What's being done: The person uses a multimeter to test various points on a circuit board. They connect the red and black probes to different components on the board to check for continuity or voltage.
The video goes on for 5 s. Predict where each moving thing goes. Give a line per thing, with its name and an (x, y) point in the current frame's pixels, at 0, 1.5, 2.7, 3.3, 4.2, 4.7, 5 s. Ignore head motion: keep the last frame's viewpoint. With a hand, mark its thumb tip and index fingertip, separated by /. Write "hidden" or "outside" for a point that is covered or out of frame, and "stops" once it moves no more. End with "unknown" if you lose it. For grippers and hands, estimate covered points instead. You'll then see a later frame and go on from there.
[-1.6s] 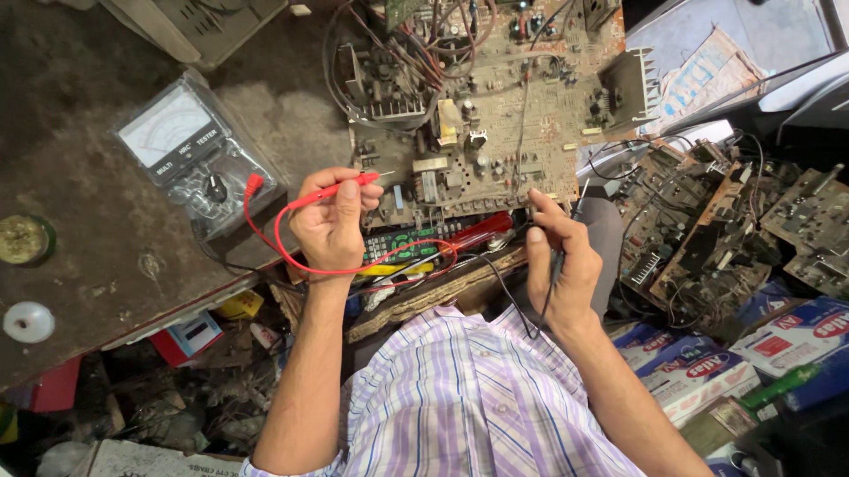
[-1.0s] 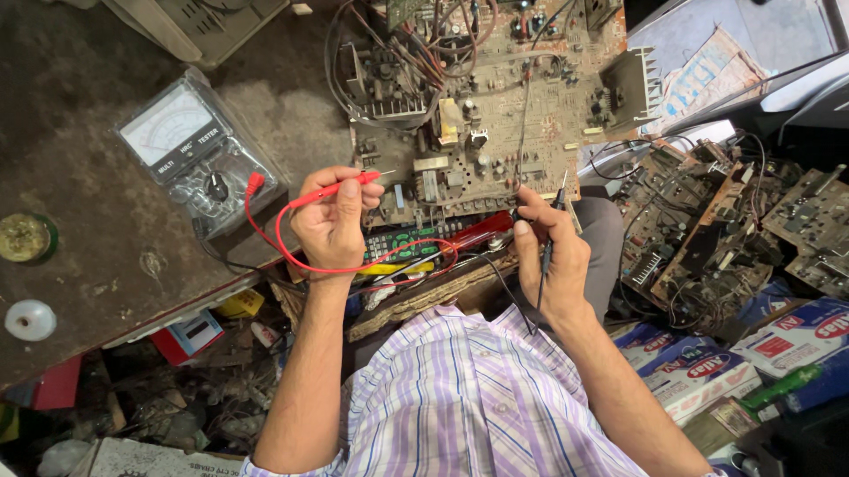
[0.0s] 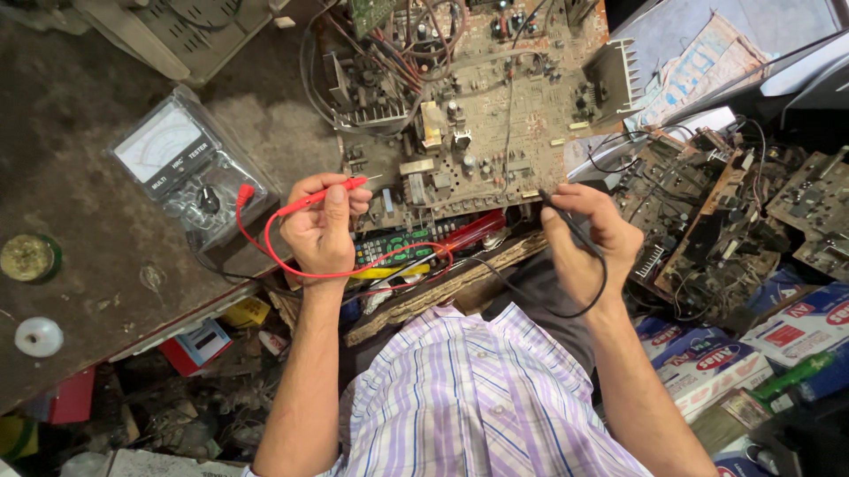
red multimeter probe: (326, 193) (324, 193) (324, 191) (470, 187) (501, 179) (501, 177) (501, 171)
black multimeter probe: (568, 220) (546, 221) (577, 232) (586, 228) (590, 239) (546, 241) (532, 223)
left hand: (337, 186)/(341, 178) (336, 187)/(340, 179) (334, 184)/(337, 176) (489, 186)/(486, 174) (513, 188)/(514, 176) (510, 190)/(513, 174) (507, 185)/(510, 170)
right hand: (552, 209)/(561, 198) (532, 211)/(537, 201) (562, 227)/(569, 220) (573, 236)/(573, 216) (572, 239)/(574, 221) (522, 239)/(526, 220) (504, 235)/(513, 210)

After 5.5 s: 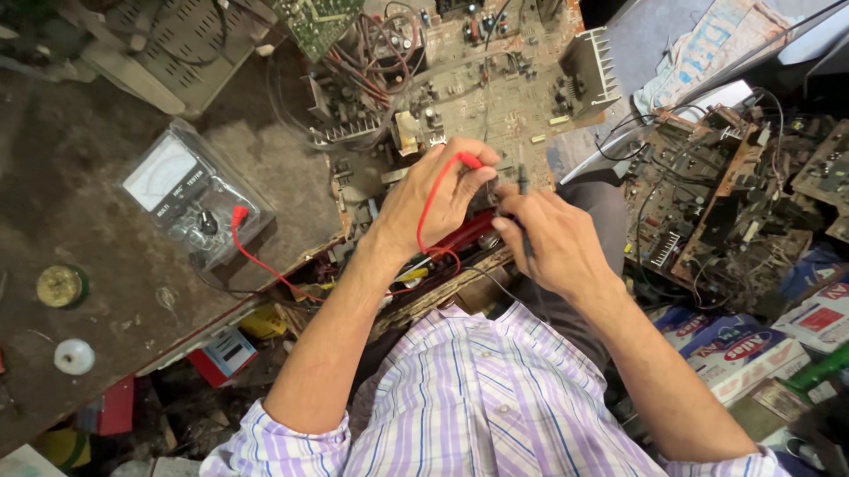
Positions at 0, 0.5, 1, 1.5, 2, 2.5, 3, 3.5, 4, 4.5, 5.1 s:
red multimeter probe: (471, 162) (460, 147) (461, 147) (460, 146) (459, 145) (458, 146) (462, 147) (470, 152) (471, 143) (473, 141) (480, 145)
black multimeter probe: (525, 212) (545, 228) (521, 226) (518, 227) (530, 213) (537, 192) (532, 196) (552, 227) (546, 238) (540, 212) (532, 214)
left hand: (492, 172)/(485, 157) (480, 155)/(478, 145) (481, 156)/(477, 148) (483, 158)/(477, 148) (479, 157)/(473, 146) (477, 154)/(470, 144) (484, 159)/(473, 146) (489, 166)/(478, 154) (483, 158)/(477, 147) (487, 157)/(478, 145) (497, 160)/(485, 150)
right hand: (501, 222)/(509, 211) (536, 248)/(533, 220) (509, 221)/(514, 205) (501, 220)/(505, 205) (510, 206)/(520, 191) (516, 190)/(520, 178) (511, 197)/(515, 183) (532, 222)/(542, 212) (529, 231)/(534, 221) (522, 208)/(528, 198) (518, 206)/(526, 198)

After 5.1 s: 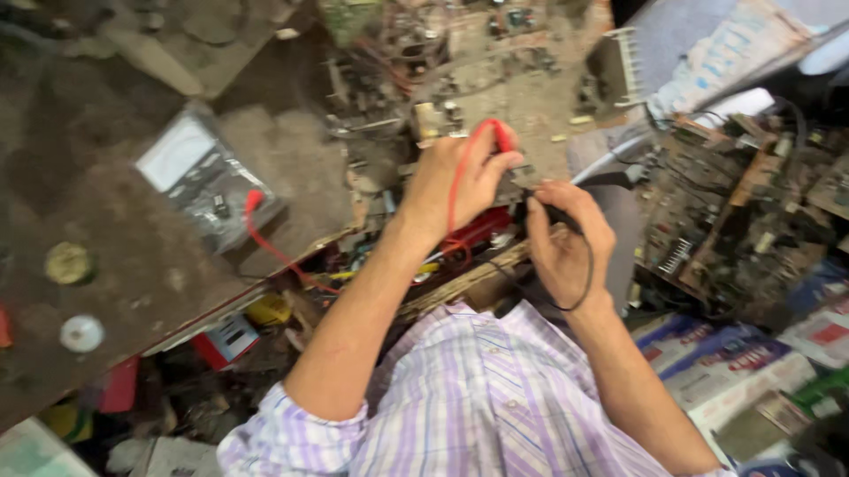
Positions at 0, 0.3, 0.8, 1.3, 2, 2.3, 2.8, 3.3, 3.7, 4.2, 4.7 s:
red multimeter probe: (504, 139) (509, 138) (510, 137) (507, 141) (526, 273) (624, 241) (609, 222) (543, 140) (522, 128) (518, 120) (517, 120)
black multimeter probe: (552, 212) (556, 208) (556, 207) (580, 207) (546, 266) (478, 208) (488, 205) (485, 207) stops
left hand: (521, 155)/(509, 144) (522, 159)/(509, 143) (523, 159)/(508, 144) (523, 160)/(512, 149) (525, 278)/(529, 235) (490, 207)/(494, 190) (496, 208)/(493, 197) (494, 208)/(488, 197) stops
right hand: (538, 204)/(547, 195) (538, 198)/(549, 192) (538, 199)/(549, 193) (561, 199)/(571, 191) (525, 273)/(538, 248) (601, 227)/(612, 211) (591, 215)/(604, 204) (529, 155)/(548, 115) (507, 148)/(517, 106) (502, 140)/(517, 107) (506, 143)/(520, 114)

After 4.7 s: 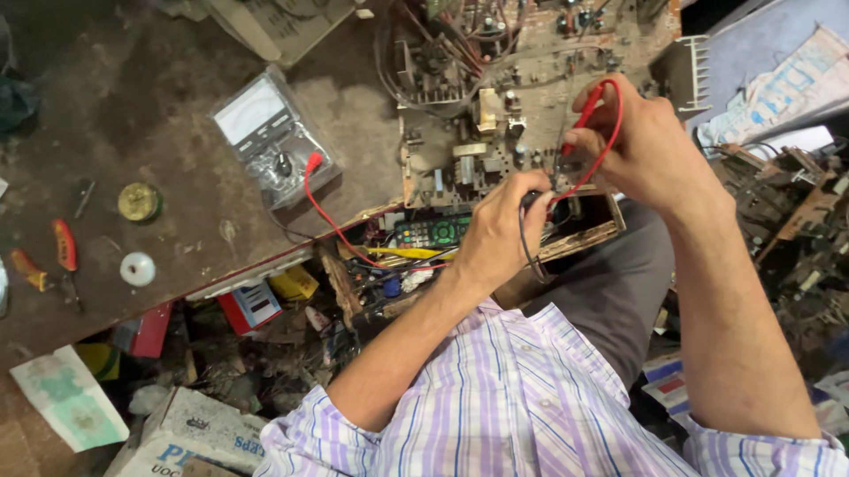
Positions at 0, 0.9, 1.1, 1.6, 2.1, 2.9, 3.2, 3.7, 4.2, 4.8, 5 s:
red multimeter probe: (584, 117) (584, 126) (626, 158) (625, 267) (625, 224) (620, 207) (627, 203) (660, 206) (657, 238) (652, 220) (649, 193)
black multimeter probe: (533, 196) (531, 197) (531, 203) (497, 175) (550, 170) (534, 169) (535, 170) (538, 166) (542, 160) (550, 167) (549, 168)
left hand: (546, 196)/(539, 182) (544, 198)/(538, 184) (536, 207)/(532, 193) (504, 179)/(494, 165) (562, 177)/(557, 158) (545, 173)/(534, 157) (545, 175)/(536, 159) (546, 172)/(540, 154) (553, 167)/(544, 148) (561, 173)/(553, 157) (561, 176)/(553, 158)
right hand: (569, 137)/(588, 111) (568, 141)/(590, 113) (602, 163)/(625, 151) (612, 256)/(621, 250) (611, 212)/(624, 202) (594, 208)/(592, 193) (605, 201)/(602, 191) (634, 201)/(633, 182) (647, 233)/(660, 219) (636, 213)/(649, 204) (635, 194)/(659, 184)

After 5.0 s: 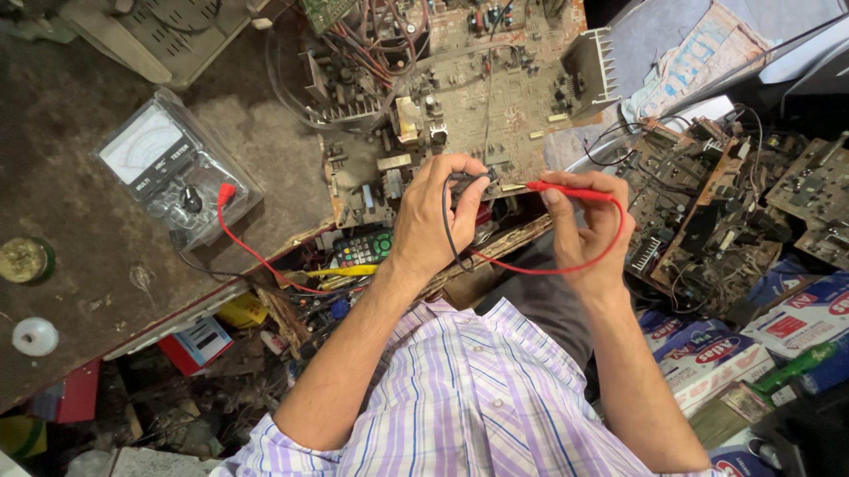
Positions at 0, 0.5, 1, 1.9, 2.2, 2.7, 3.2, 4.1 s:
red multimeter probe: (568, 189) (564, 184) (562, 182) (557, 192) (581, 202) (578, 205) (559, 238) (679, 211)
black multimeter probe: (470, 178) (470, 178) (468, 176) (469, 173) (468, 177) (468, 181) (448, 195) (494, 152)
large dusty circuit board with heat sinks: (450, 97) (450, 97) (450, 97) (450, 97) (450, 97) (448, 93) (449, 107) (436, 118)
left hand: (482, 184)/(471, 168) (484, 182)/(471, 169) (483, 182)/(469, 169) (483, 180)/(471, 165) (483, 183)/(472, 168) (484, 185)/(473, 173) (462, 201)/(452, 185) (506, 156)/(491, 139)
right hand: (555, 191)/(575, 180) (547, 184)/(567, 177) (545, 182)/(563, 175) (540, 191)/(548, 182) (566, 196)/(570, 181) (572, 209)/(575, 185) (553, 248)/(555, 221) (683, 213)/(691, 201)

